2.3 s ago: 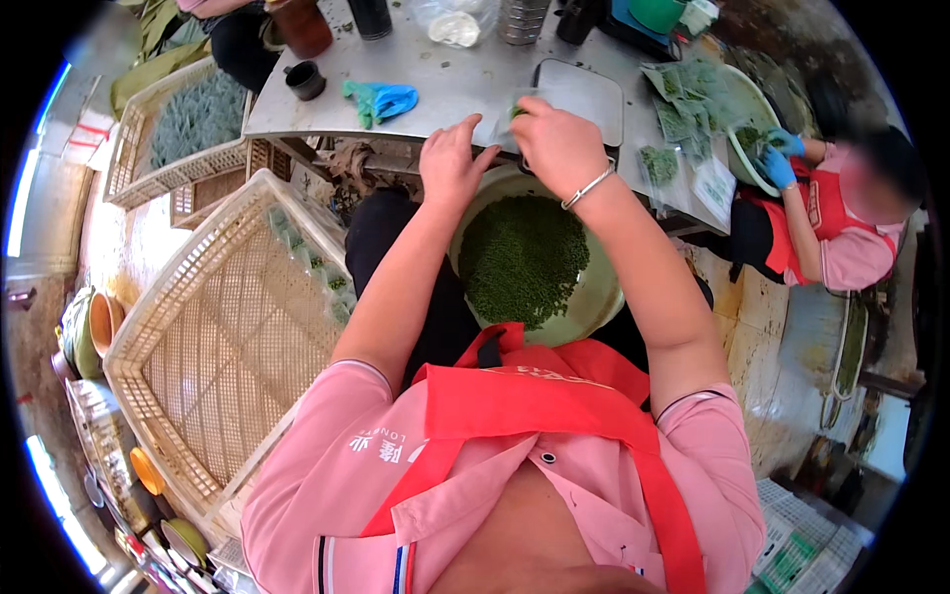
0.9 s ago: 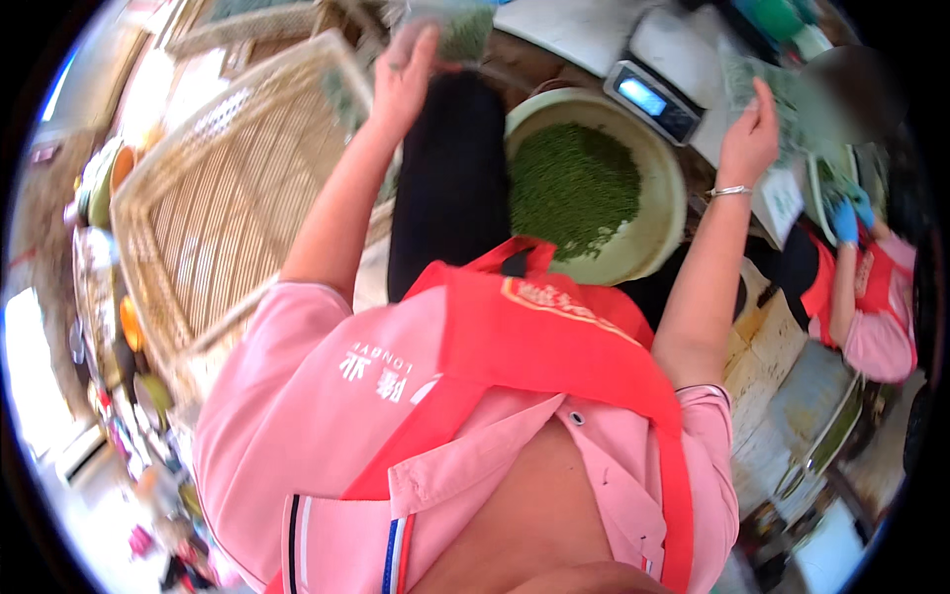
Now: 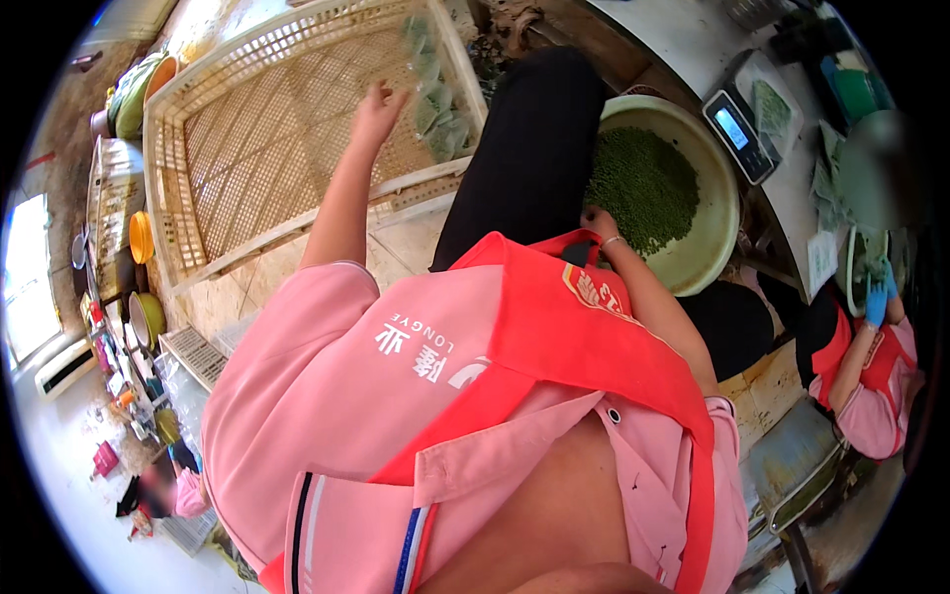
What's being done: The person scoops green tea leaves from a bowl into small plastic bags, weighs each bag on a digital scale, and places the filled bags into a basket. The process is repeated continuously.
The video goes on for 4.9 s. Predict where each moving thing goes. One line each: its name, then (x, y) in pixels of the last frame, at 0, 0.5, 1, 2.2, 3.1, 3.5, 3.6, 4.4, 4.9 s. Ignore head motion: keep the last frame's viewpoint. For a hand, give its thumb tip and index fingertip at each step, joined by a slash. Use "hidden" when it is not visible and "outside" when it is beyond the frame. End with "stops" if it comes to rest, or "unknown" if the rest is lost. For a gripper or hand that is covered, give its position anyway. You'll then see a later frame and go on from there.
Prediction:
left hand: (406, 94)/(384, 83) (631, 75)/(637, 52) (638, 110)/(644, 97) (638, 117)/(643, 107) (649, 118)/(652, 107) (648, 118)/(651, 107) (648, 118)/(651, 106) stops
right hand: (574, 219)/(580, 220) (669, 205)/(671, 201) (646, 199)/(645, 213) (687, 186)/(685, 180) (744, 148)/(751, 144) (715, 179)/(714, 176) (727, 170)/(734, 165) (713, 186)/(713, 191) (746, 169)/(749, 158)

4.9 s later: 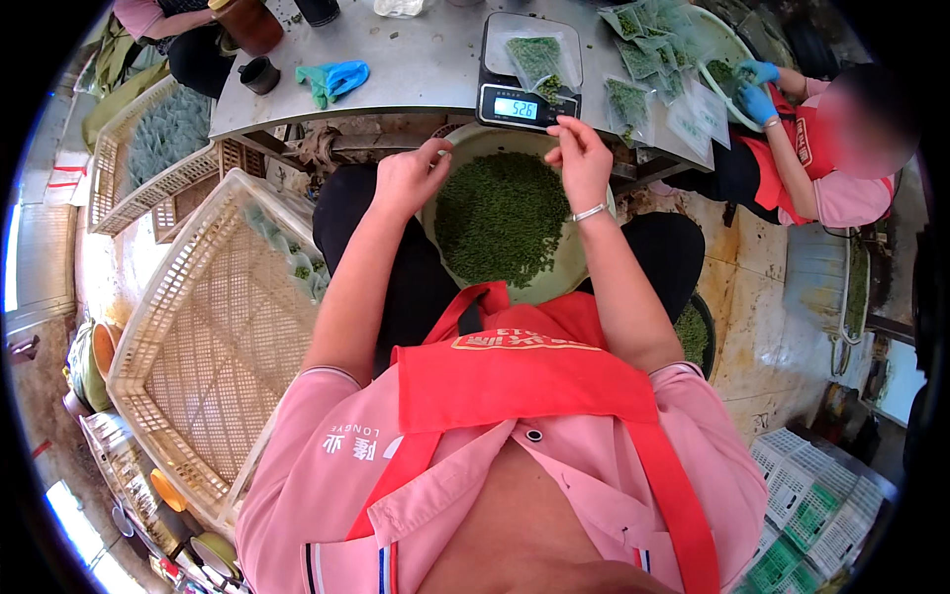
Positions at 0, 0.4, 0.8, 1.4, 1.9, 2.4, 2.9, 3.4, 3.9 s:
small plastic bag of greens: (536, 61) (534, 51) (446, 107) (429, 103) (296, 150) (266, 264) hidden hidden hidden
small plastic bag of greens: (626, 105) (626, 105) (626, 105) (626, 105) (603, 48) (531, 65) (531, 65) (531, 65) (489, 57)
left hand: (447, 157)/(446, 146) (447, 120)/(439, 108) (452, 125)/(433, 98) (445, 110)/(415, 91) (288, 159)/(284, 150) (282, 264)/(269, 275) (284, 230)/(264, 219) (456, 166)/(455, 155) (447, 116)/(424, 93)
right hand: (561, 129)/(558, 116) (533, 79)/(533, 71) (461, 123)/(458, 120) (587, 136)/(576, 104) (617, 54)/(607, 37) (505, 211)/(502, 197) (476, 270)/(479, 266) (535, 182)/(536, 164) (486, 88)/(488, 89)

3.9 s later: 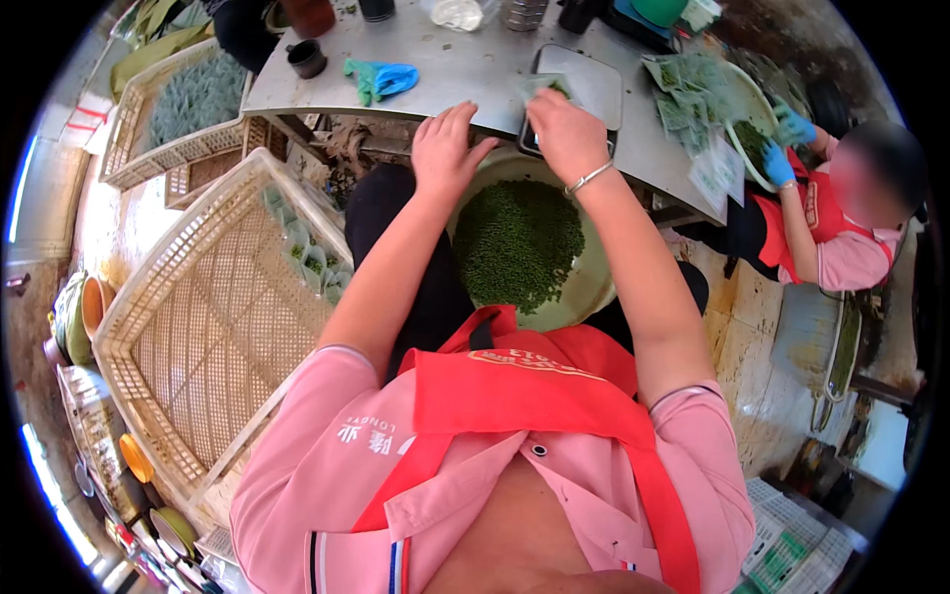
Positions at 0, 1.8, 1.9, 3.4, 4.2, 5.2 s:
small plastic bag of greens: (543, 89) (359, 132) (331, 142) hidden hidden hidden
left hand: (491, 137)/(474, 110) (357, 137)/(334, 126) (331, 151)/(310, 142) (484, 173)/(482, 165) (526, 225)/(531, 198) (513, 206)/(511, 197)
right hand: (535, 118)/(536, 120) (596, 154)/(590, 132) (590, 163)/(583, 142) (578, 201)/(582, 173) (541, 213)/(541, 210) (603, 155)/(601, 147)

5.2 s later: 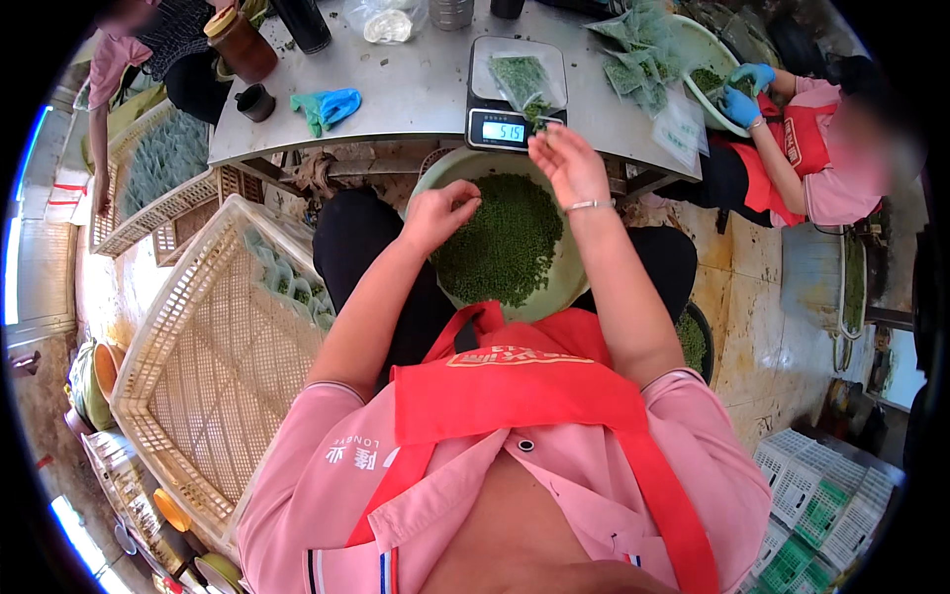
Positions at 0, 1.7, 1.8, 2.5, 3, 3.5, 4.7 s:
small plastic bag of greens: (521, 82) (521, 82) (521, 82) (425, 124) (456, 122) (437, 123) (218, 293)
left hand: (475, 204)/(472, 196) (484, 215)/(479, 204) (483, 212)/(480, 200) (433, 140)/(415, 119) (445, 158)/(437, 127) (438, 140)/(416, 127) (221, 290)/(226, 293)
right hand: (552, 135)/(550, 127) (510, 211)/(509, 211) (516, 207)/(513, 206) (457, 140)/(457, 139) (456, 161)/(452, 156) (476, 99)/(482, 91) (526, 188)/(518, 173)

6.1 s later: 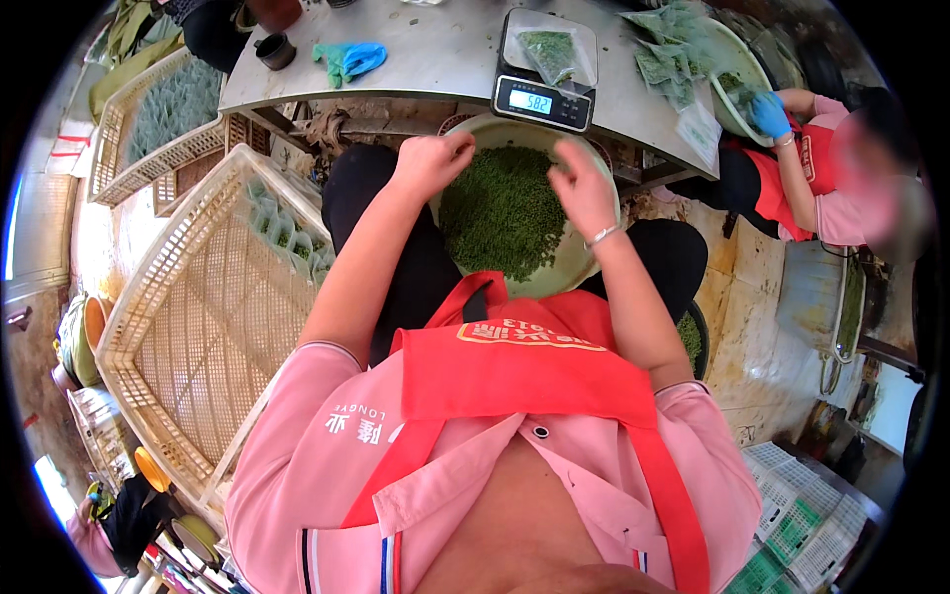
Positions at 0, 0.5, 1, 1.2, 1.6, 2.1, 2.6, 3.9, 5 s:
small plastic bag of greens: (549, 55) (552, 54) (550, 54) (550, 54) (550, 54) (550, 54) (550, 54) (551, 52) (461, 93)
left hand: (472, 149)/(468, 143) (470, 149)/(468, 143) (508, 176)/(509, 176) (500, 166)/(498, 169) (500, 170)/(499, 170) (492, 170)/(490, 164) (489, 170)/(486, 164) (455, 102)/(450, 97) (461, 111)/(434, 74)
right hand: (553, 175)/(554, 151) (560, 110)/(559, 89) (528, 169)/(525, 162) (541, 172)/(537, 166) (588, 96)/(581, 88) (473, 259)/(484, 257) (495, 242)/(495, 240) (558, 93)/(562, 76) (491, 126)/(475, 107)

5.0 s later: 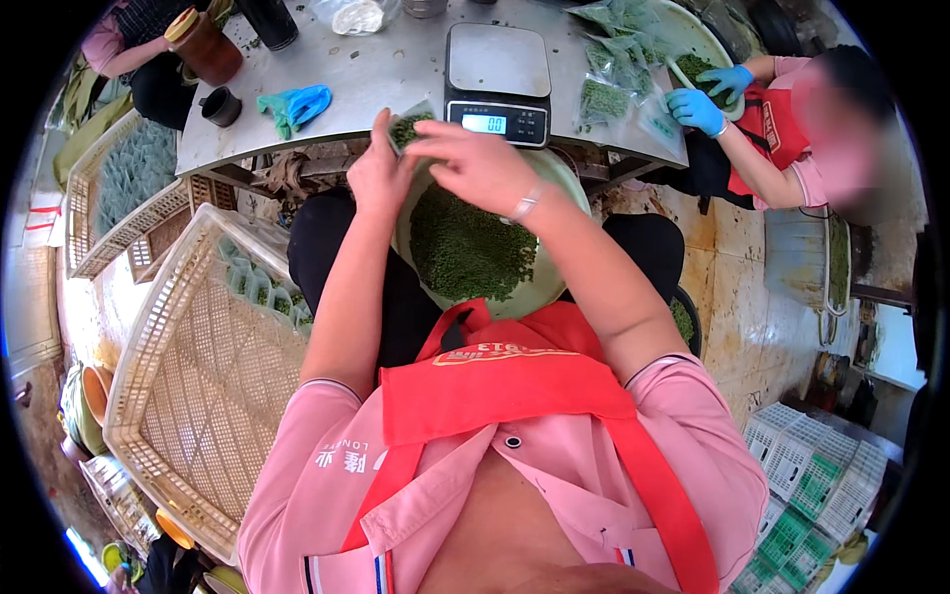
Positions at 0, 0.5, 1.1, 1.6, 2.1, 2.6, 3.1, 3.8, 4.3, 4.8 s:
small plastic bag of greens: (411, 128) (395, 129) (192, 305) (229, 261) hidden hidden hidden hidden hidden hidden
small plastic bag of greens: (603, 102) (586, 83) (493, 71) stops
left hand: (415, 145)/(381, 111) (392, 133)/(377, 124) (191, 299)/(191, 307) (230, 262)/(212, 269) (296, 173)/(290, 158) (431, 188)/(425, 180) (463, 206)/(462, 170) (474, 213)/(474, 211) (472, 214)/(469, 205) (460, 197)/(456, 190)
right hand: (446, 161)/(427, 143) (606, 82)/(601, 66) (513, 186)/(500, 175) (482, 293)/(488, 286) (468, 272)/(470, 266) (516, 145)/(508, 110) (500, 176)/(506, 172) (523, 174)/(526, 174) (509, 118)/(504, 92) (484, 159)/(491, 147)

